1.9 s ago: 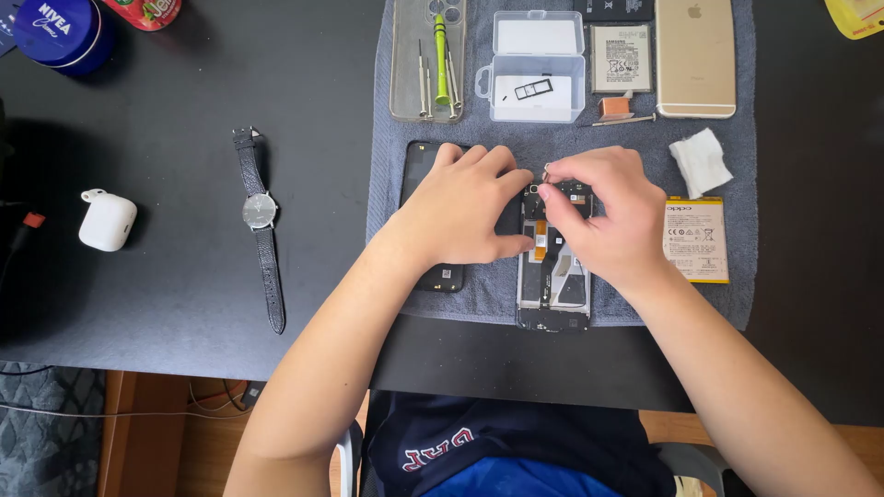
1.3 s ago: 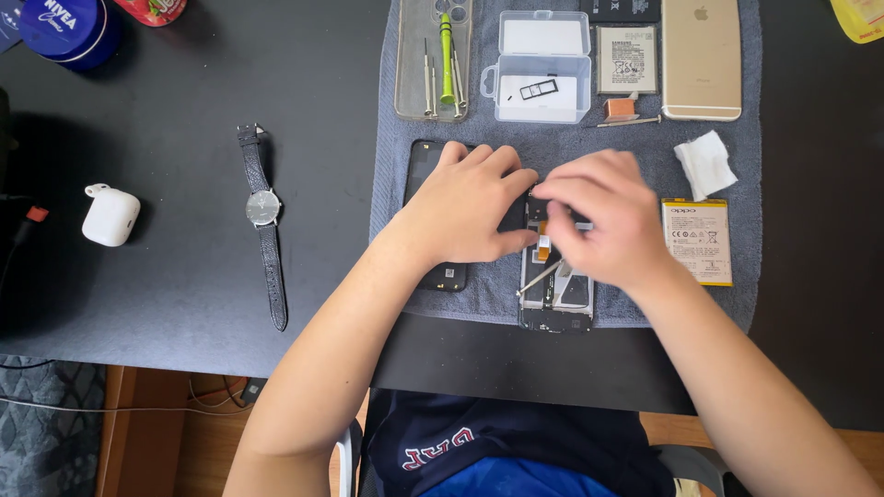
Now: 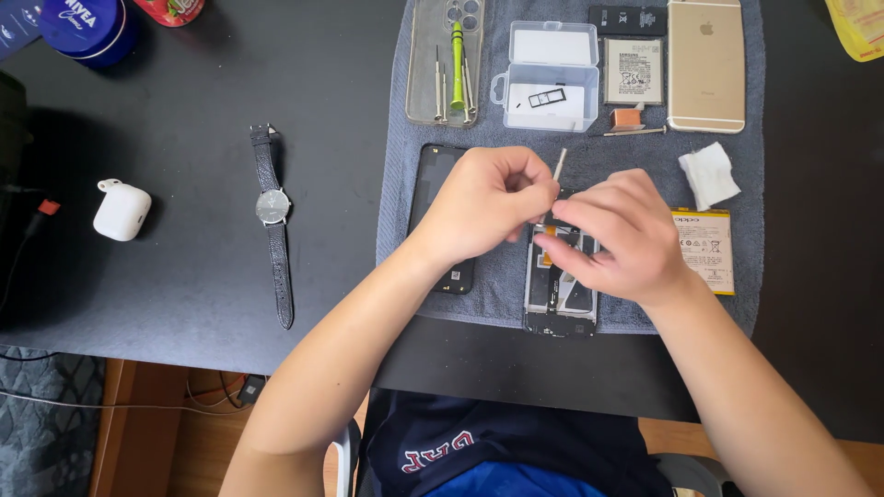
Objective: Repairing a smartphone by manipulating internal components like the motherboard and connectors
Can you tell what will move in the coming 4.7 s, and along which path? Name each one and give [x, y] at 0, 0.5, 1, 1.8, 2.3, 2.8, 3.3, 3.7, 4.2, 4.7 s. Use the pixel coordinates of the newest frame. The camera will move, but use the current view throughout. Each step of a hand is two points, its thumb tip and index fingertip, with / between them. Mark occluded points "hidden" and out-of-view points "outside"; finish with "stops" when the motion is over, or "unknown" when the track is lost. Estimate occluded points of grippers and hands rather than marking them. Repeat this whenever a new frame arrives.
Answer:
silver precision screwdriver: [557, 173] [553, 164] [578, 188] [582, 185] [669, 146] [668, 147] [652, 158] [649, 162] [606, 170] [568, 188]
left hand: [545, 196]/[551, 202] [547, 169]/[556, 147] [561, 202]/[556, 190] [537, 221]/[541, 200] [559, 215]/[551, 224] [558, 210]/[553, 235] [527, 113]/[509, 126] [535, 79]/[536, 92] [534, 217]/[535, 174] [533, 243]/[532, 187]
right hand: [546, 224]/[554, 208] [571, 204]/[568, 214] [615, 171]/[637, 157] [592, 171]/[617, 159] [682, 121]/[728, 117] [680, 123]/[724, 120] [667, 133]/[703, 127] [661, 141]/[693, 134] [605, 164]/[630, 153] [565, 183]/[582, 174]

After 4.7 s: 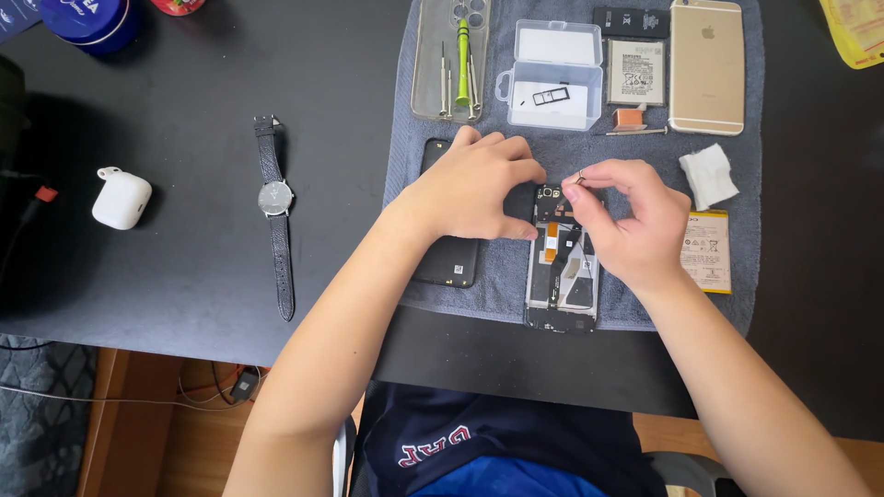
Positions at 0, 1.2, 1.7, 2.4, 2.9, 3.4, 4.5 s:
silver precision screwdriver: [573, 186] [571, 186] [570, 187] [566, 187] [566, 186] [566, 187] [593, 162]
right hand: [571, 181]/[588, 172] [568, 183]/[585, 175] [570, 184]/[585, 177] [561, 187]/[577, 172] [564, 185]/[577, 171] [568, 186]/[581, 172] [589, 161]/[613, 146]

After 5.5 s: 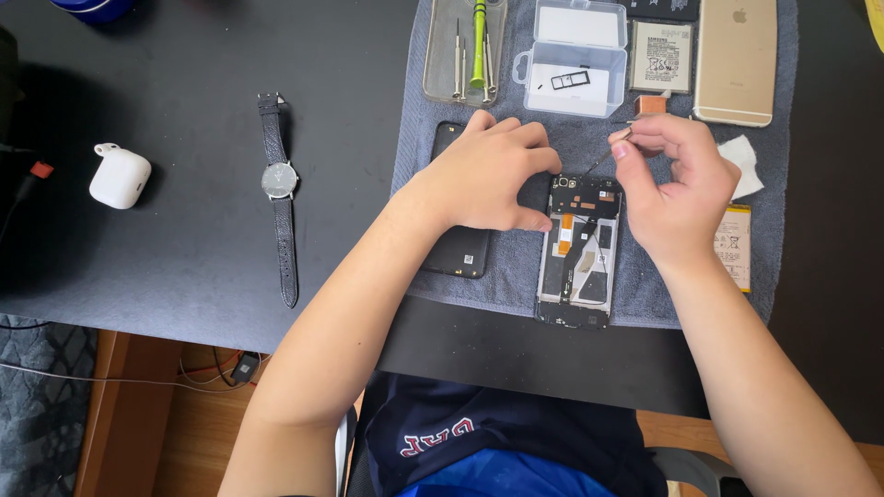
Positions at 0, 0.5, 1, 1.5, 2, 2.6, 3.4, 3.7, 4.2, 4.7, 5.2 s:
right hand: [625, 139]/[637, 129] [626, 139]/[636, 127] [620, 142]/[629, 131] [606, 141]/[625, 127] [609, 138]/[623, 123] [604, 141]/[622, 127] [606, 141]/[629, 125] [613, 142]/[625, 123] [618, 143]/[630, 124] [612, 144]/[629, 125] [611, 144]/[627, 124]

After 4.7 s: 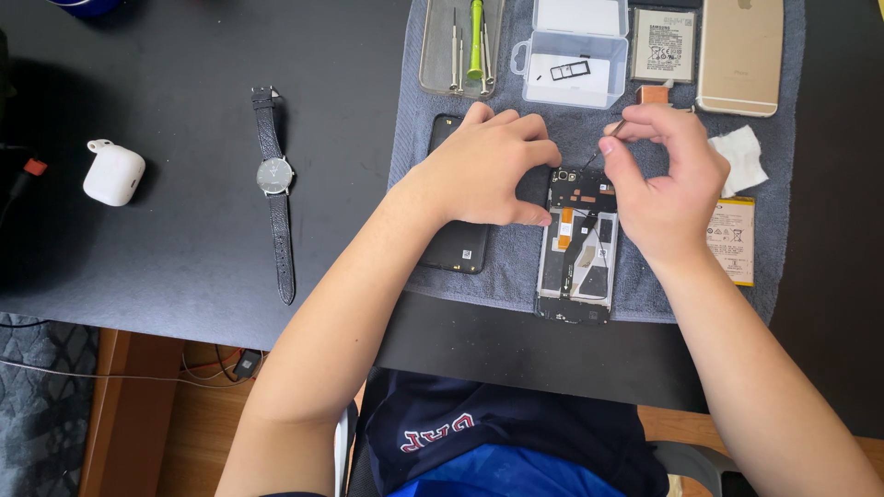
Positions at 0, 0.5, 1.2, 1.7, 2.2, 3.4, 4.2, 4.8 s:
right hand: [612, 135]/[630, 116] [610, 136]/[627, 115] [612, 136]/[633, 115] [612, 134]/[634, 114] [608, 137]/[633, 115] [607, 139]/[630, 112] [617, 136]/[629, 115] [629, 129]/[650, 111]

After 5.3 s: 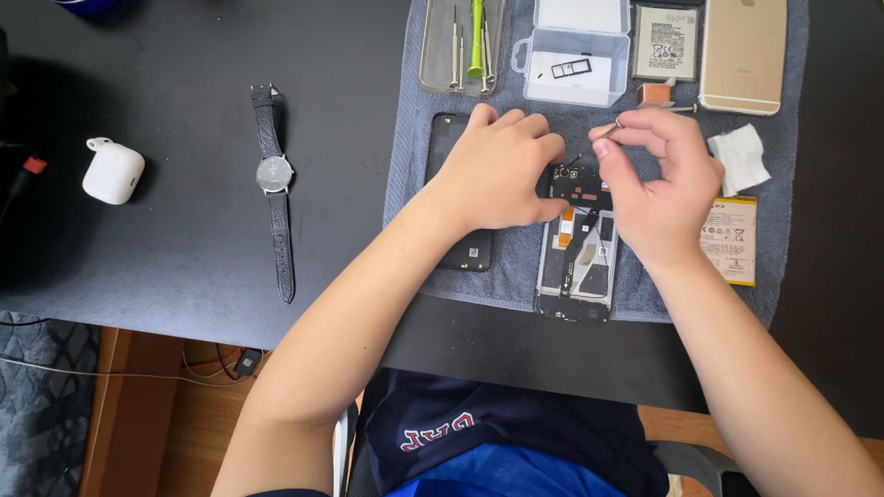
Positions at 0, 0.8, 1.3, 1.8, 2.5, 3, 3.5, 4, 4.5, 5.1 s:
right hand: [606, 136]/[627, 121] [598, 135]/[619, 120] [587, 136]/[598, 117] [586, 136]/[604, 119] [589, 135]/[605, 118] [592, 135]/[613, 118] [587, 134]/[611, 114] [584, 137]/[611, 116] [596, 135]/[608, 114] [594, 137]/[609, 116]

